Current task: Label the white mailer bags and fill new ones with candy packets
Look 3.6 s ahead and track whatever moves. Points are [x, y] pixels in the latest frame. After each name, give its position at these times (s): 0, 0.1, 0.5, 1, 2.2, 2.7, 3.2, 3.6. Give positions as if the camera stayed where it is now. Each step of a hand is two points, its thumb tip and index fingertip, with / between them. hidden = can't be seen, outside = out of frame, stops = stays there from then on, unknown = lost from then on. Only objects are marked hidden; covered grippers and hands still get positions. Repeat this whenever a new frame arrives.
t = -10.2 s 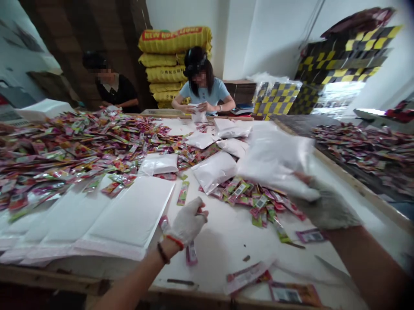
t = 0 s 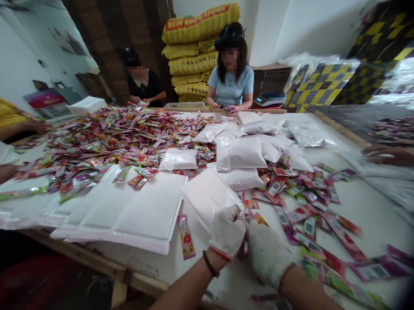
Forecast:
white bubble mailer: [208, 198] [208, 199] [205, 198] [209, 201] [185, 209] [203, 218] [240, 189] [230, 192]
bunch of candy packets: [246, 234] [245, 230] [237, 232] [246, 221] [241, 226] [250, 201] [261, 148] [253, 168]
left hand: [238, 219]/[241, 223] [240, 220]/[243, 223] [229, 220]/[231, 219] [251, 232]/[253, 226] [223, 210]/[218, 215] [227, 198]/[224, 201] [230, 153]/[227, 158] [236, 158]/[231, 166]
right hand: [246, 239]/[242, 228] [246, 240]/[241, 229] [244, 241]/[238, 225] [229, 227]/[225, 220] [258, 215]/[256, 209] [250, 197]/[245, 196] [277, 137]/[294, 142] [271, 159]/[281, 171]

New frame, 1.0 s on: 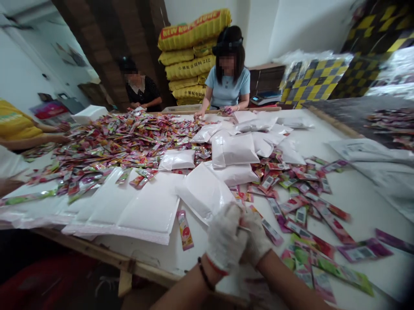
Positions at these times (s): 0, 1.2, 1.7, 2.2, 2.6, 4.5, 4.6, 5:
white bubble mailer: [204, 194] [183, 203] [199, 207] [229, 177] [220, 179] [215, 219] [217, 222] [211, 213]
bunch of candy packets: [241, 211] [236, 216] [240, 190] [243, 140] [238, 159] hidden hidden hidden
left hand: [243, 220]/[245, 214] [217, 202]/[214, 207] [219, 189]/[215, 191] [218, 147]/[215, 152] [222, 151]/[217, 159] [223, 212]/[226, 201] [228, 219]/[228, 203] [230, 229]/[237, 215]
right hand: [225, 218]/[222, 212] [251, 205]/[250, 200] [239, 187]/[235, 186] [256, 129]/[269, 132] [254, 149]/[260, 159] unknown

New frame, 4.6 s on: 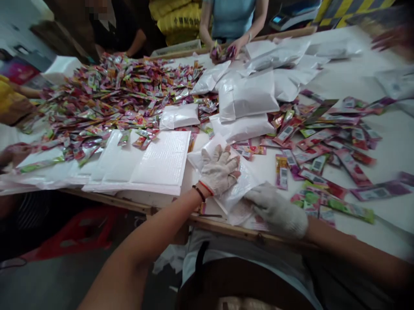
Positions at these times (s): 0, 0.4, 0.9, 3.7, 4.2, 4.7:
white bubble mailer: [226, 177] [219, 172] [221, 176] [249, 168] [368, 64] [368, 64]
small filled white mailer: [179, 116] [179, 116] [179, 116] [253, 107] [283, 89] [283, 89]
left hand: [238, 173]/[238, 159] [240, 182]/[247, 170] [239, 184]/[246, 170] [243, 111]/[242, 107] [268, 123]/[264, 110] [230, 152]/[230, 152]
right hand: [246, 205]/[244, 204] [241, 200]/[239, 203] [287, 201]/[266, 196] [258, 165]/[258, 143] [295, 121]/[299, 112] [277, 161]/[271, 154]

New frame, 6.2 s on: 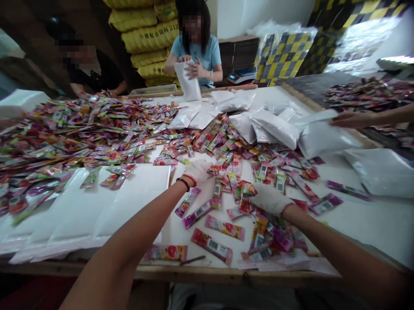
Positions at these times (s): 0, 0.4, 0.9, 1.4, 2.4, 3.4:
bunch of candy packets: hidden [242, 163] [248, 158] [244, 173] [234, 209] [217, 185]
left hand: [210, 174]/[211, 168] [198, 187]/[193, 179] [184, 175]/[182, 169] [191, 176]/[189, 170] [217, 198]/[218, 198] [198, 204]/[210, 197]
right hand: [248, 197]/[253, 194] [246, 167]/[237, 161] [254, 159]/[247, 156] unknown

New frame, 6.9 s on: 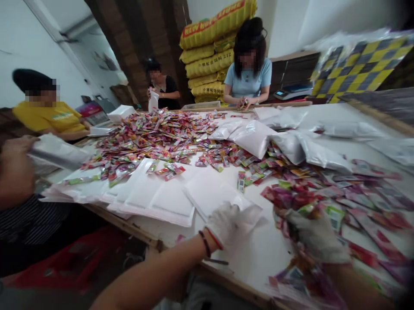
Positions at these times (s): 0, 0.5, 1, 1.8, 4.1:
white bubble mailer: [217, 196] [218, 197] [215, 196] [217, 196] [248, 202]
bunch of candy packets: hidden [251, 218] [251, 212] [259, 217] hidden
left hand: [237, 218]/[233, 212] [250, 211]/[251, 215] [246, 203]/[247, 211] [252, 208]/[253, 208] [280, 231]/[280, 228]

